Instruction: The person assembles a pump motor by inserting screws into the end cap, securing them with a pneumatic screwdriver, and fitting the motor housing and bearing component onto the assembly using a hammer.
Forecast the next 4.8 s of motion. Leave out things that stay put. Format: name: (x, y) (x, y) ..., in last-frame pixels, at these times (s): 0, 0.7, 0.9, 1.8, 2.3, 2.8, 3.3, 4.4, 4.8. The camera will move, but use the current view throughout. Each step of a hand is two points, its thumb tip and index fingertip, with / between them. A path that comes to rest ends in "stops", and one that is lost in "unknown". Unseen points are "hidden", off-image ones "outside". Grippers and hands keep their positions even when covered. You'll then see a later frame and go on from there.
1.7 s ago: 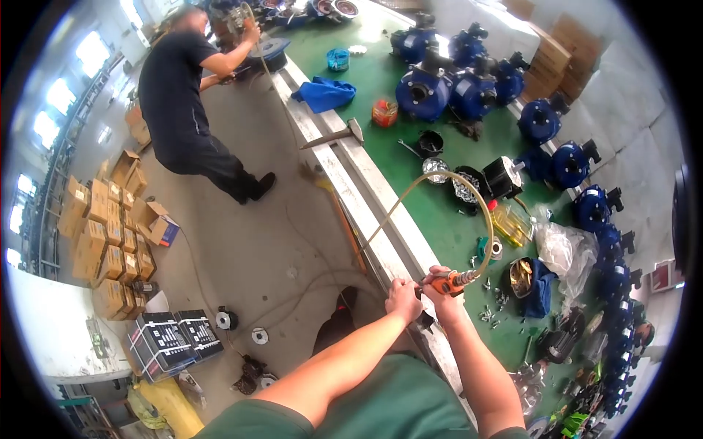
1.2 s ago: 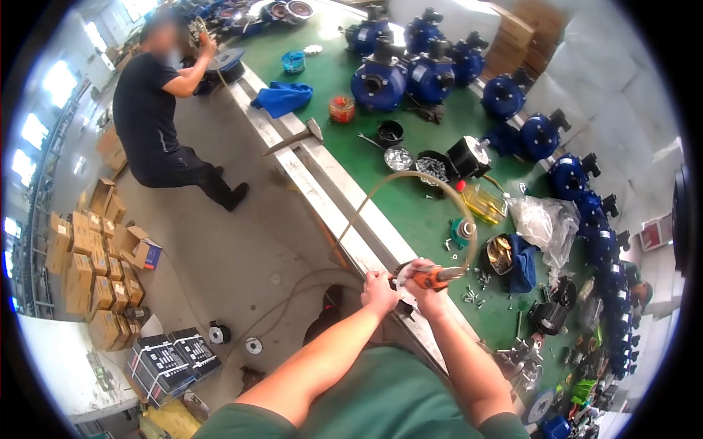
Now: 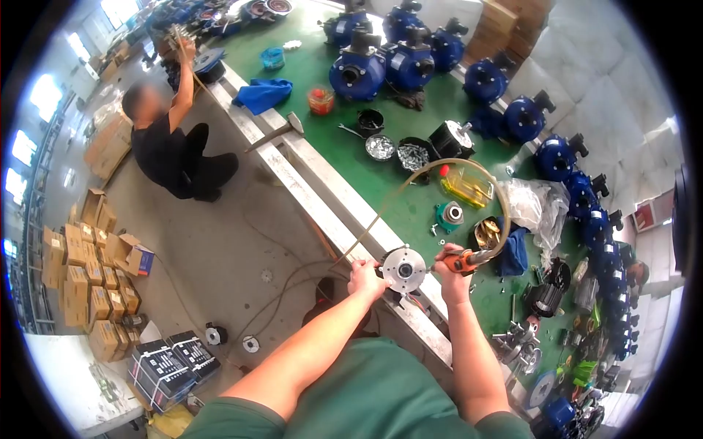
orange pneumatic screwdriver: (458, 261) (433, 233) (445, 258) (424, 300) (395, 260) (363, 197) (340, 163) stops
black motor housing with wires: (402, 271) (402, 272) (403, 270) (402, 271) (392, 277) (392, 277) (392, 277) (424, 249) (387, 249)
left hand: (390, 282)/(378, 266) (389, 283)/(378, 267) (390, 283)/(377, 267) (390, 284)/(376, 266) (360, 277)/(367, 268) (350, 206)/(345, 187) (349, 220)/(353, 205) (398, 266)/(400, 272) (350, 239)/(351, 231)
right hand: (437, 263)/(445, 247) (410, 239)/(416, 226) (418, 259)/(425, 244) (403, 301)/(408, 292) (403, 283)/(406, 257) (415, 246)/(421, 233) (388, 322)/(400, 317) (434, 290)/(420, 289) (407, 269)/(406, 270)

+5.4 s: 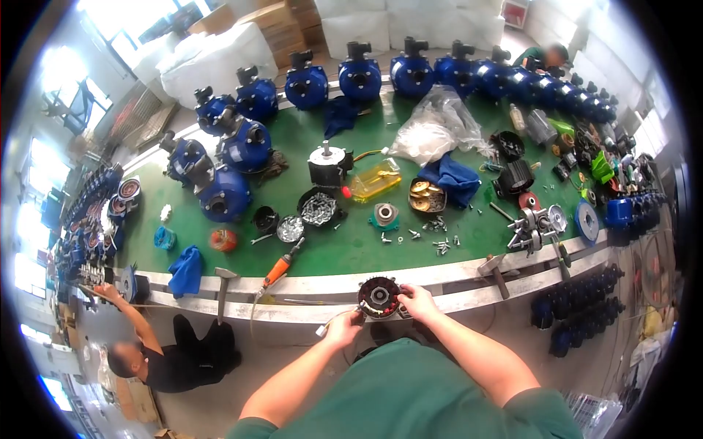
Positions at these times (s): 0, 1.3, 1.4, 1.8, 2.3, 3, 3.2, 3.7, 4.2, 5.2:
steel rotor with shaft and bearing: hidden (524, 223) (525, 223) (527, 222) (530, 221) (528, 223) (530, 224) (530, 224) (541, 225) (540, 227)
steel rotor with shaft and bearing: hidden (538, 238) (539, 238) (539, 237) (542, 238) (524, 245) (527, 243) (526, 244) (537, 244) (537, 247)
left hand: (360, 327)/(361, 315) (515, 229)/(506, 217) (517, 229)/(509, 219) (521, 228)/(512, 223) (524, 228)/(514, 227) (522, 241)/(515, 233) (522, 241)/(516, 234) (523, 242)/(517, 236) (535, 240)/(529, 237) (535, 244)/(529, 241)
right hand: (398, 297)/(402, 286) (536, 246)/(544, 246) (537, 246)/(545, 242) (538, 245)/(544, 241) (542, 246)/(547, 242) (519, 249)/(516, 251) (525, 247)/(520, 250) (524, 248)/(520, 253) (538, 248)/(532, 253) (530, 253)/(552, 251)

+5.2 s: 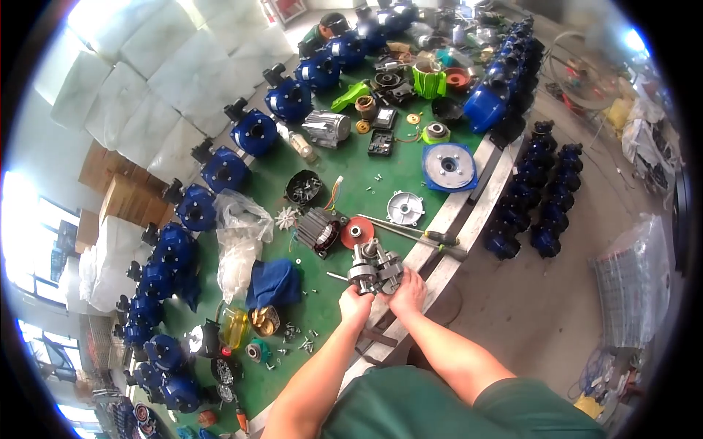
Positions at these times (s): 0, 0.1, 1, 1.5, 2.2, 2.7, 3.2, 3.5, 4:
steel rotor with shaft and bearing: (364, 273) (365, 278) (279, 343) (300, 390) (260, 427) (276, 423) (287, 417) stops
left hand: (370, 296)/(365, 293) (370, 299)/(365, 297) (284, 353)/(292, 352) (302, 387)/(309, 386) (254, 426)/(264, 427) outside/(287, 436) (298, 435)/(290, 430) stops
right hand: (383, 294)/(410, 267) (382, 297)/(406, 267) (374, 332)/(375, 314) (298, 405)/(295, 398) (255, 438)/(256, 436) (267, 429)/(271, 425) (279, 423)/(281, 419) (276, 429)/(275, 425) (280, 427)/(282, 423)

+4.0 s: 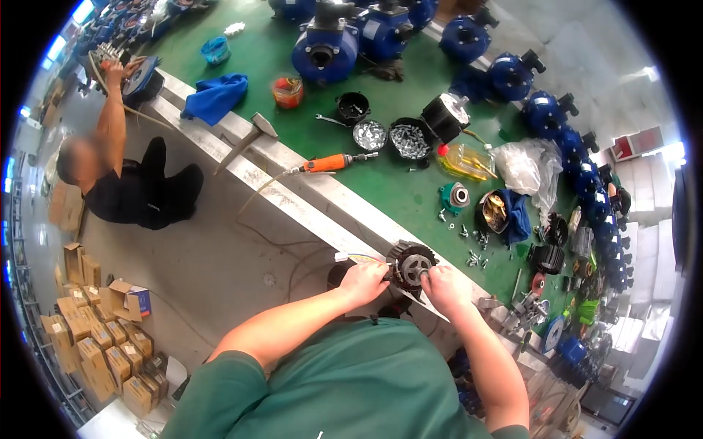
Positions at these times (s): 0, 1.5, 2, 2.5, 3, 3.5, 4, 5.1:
hammer with dark handle: (489, 309) (489, 309) (489, 311) (485, 308) (494, 304) (461, 301) (443, 280) (465, 284)
left hand: (386, 283)/(384, 271) (386, 284)/(385, 272) (387, 283)/(386, 277) (389, 282)/(390, 271) (392, 287)/(388, 273) (405, 288)/(388, 270) (405, 291)/(391, 270) (407, 293)/(388, 271)
right hand: (424, 276)/(434, 279) (415, 275)/(427, 276) (479, 324)/(489, 319) (473, 327)/(479, 323) (486, 311)/(487, 310) (461, 314)/(471, 303) (447, 297)/(454, 295) (452, 301)/(454, 295)

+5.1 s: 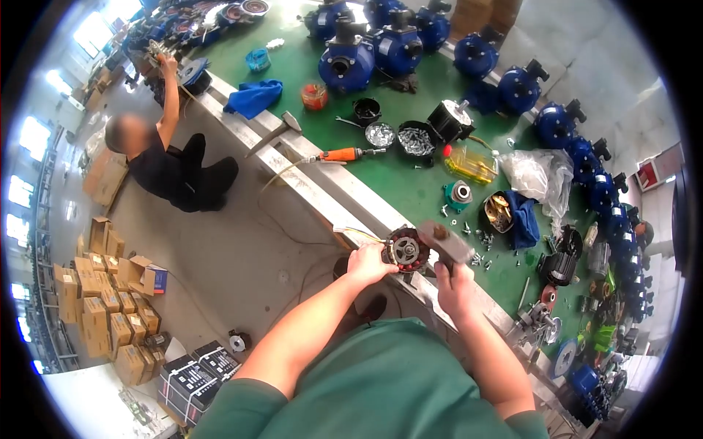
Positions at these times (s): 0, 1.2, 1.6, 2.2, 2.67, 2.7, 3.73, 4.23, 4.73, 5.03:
black motor housing with wires: (406, 250) (408, 251) (406, 251) (409, 249) (415, 250) (416, 250) (425, 257) (428, 257) (437, 263) (444, 268)
hammer with dark handle: (445, 248) (416, 254) (430, 256) (418, 251) (468, 284) (479, 290) (495, 322) stops
left hand: (397, 271)/(382, 250) (395, 270)/(383, 252) (395, 270)/(383, 255) (397, 271)/(384, 252) (397, 267)/(383, 248) (398, 264)/(387, 248) (410, 254)/(411, 251) (415, 258)/(416, 250) (417, 271)/(424, 261) (432, 284)/(438, 272)
right hand: (432, 265)/(436, 263) (425, 271)/(435, 271) (424, 269)/(433, 269) (422, 269)/(432, 271) (466, 293)/(462, 298) (472, 298)/(467, 303) (443, 326)/(450, 320) (422, 291)/(432, 284) (540, 371)/(540, 370) (554, 357)/(556, 356)

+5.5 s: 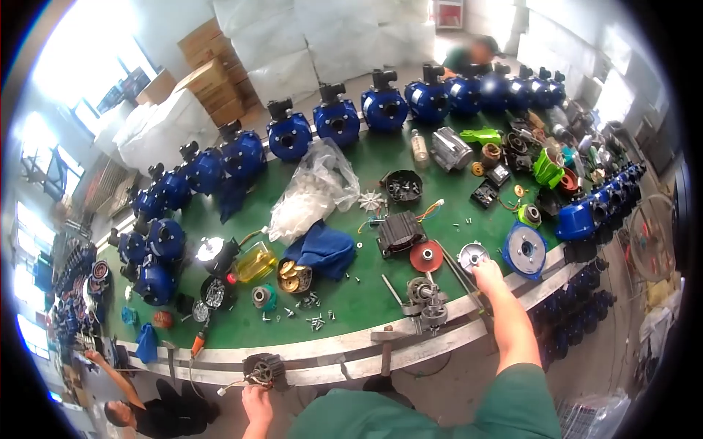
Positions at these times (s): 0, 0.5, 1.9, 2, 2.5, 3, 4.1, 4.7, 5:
black motor housing with wires: (264, 371) (244, 375) (258, 374) (259, 374) (260, 375) (258, 373) (240, 374) stops
round silver end cap: (473, 258) (415, 267) (254, 376) (251, 376) (255, 374) stops
left hand: (267, 394)/(265, 393) (281, 362)/(279, 353) (244, 381)/(244, 374) (246, 380)/(246, 375) (249, 380)/(250, 374) (245, 381)/(246, 375) (241, 389)/(238, 386) stops
right hand: (478, 275)/(477, 273) (439, 275)/(433, 269) (257, 393)/(240, 366) (255, 391)/(237, 367) (260, 390)/(243, 366) (266, 381)/(259, 350) (254, 388)/(237, 364) (262, 389)/(234, 366) (261, 389)/(238, 368)

